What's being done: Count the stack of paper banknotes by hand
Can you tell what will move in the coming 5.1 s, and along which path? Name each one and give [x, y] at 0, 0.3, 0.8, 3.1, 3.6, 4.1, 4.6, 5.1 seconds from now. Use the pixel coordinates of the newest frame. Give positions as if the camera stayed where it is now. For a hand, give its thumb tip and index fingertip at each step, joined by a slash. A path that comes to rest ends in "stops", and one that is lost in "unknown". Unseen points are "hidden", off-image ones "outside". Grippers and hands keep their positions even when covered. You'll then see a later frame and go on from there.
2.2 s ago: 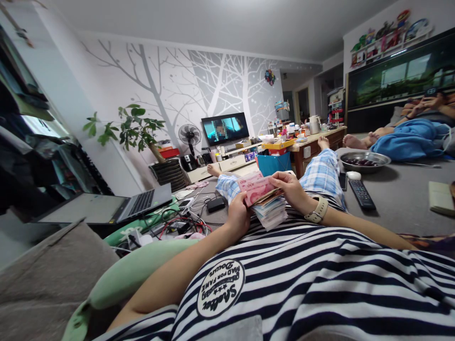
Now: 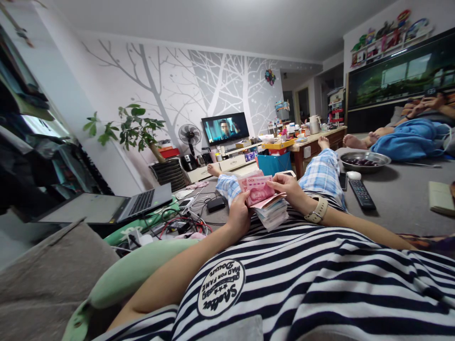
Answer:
stack of pink paper banknotes: [264, 201] [264, 200] [264, 200] [254, 201] [256, 200] [264, 213] [263, 198] [265, 199]
left hand: [253, 191]/[253, 189] [249, 188]/[251, 188] [250, 190]/[251, 189] [240, 189]/[240, 187] [242, 187]/[243, 187] [247, 188]/[246, 190] [250, 190]/[250, 190] [254, 190]/[257, 190]

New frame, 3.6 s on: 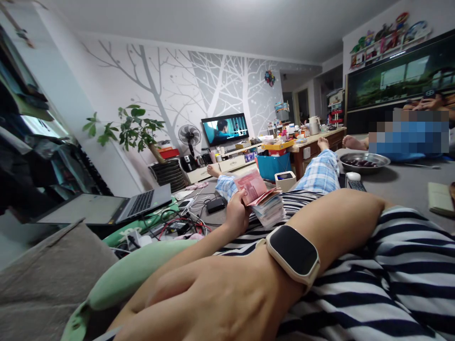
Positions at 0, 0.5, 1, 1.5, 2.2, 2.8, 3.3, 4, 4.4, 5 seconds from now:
stack of pink paper banknotes: [261, 199] [270, 212] [269, 196] stops
left hand: [246, 185]/[247, 185] [252, 186]/[250, 188] [254, 188]/[254, 188] [259, 187]/[262, 188] [255, 188]/[260, 187] [252, 188]/[254, 187] [254, 191]/[255, 191] [256, 188]/[255, 186] [257, 187]/[257, 188] [251, 188]/[253, 188]

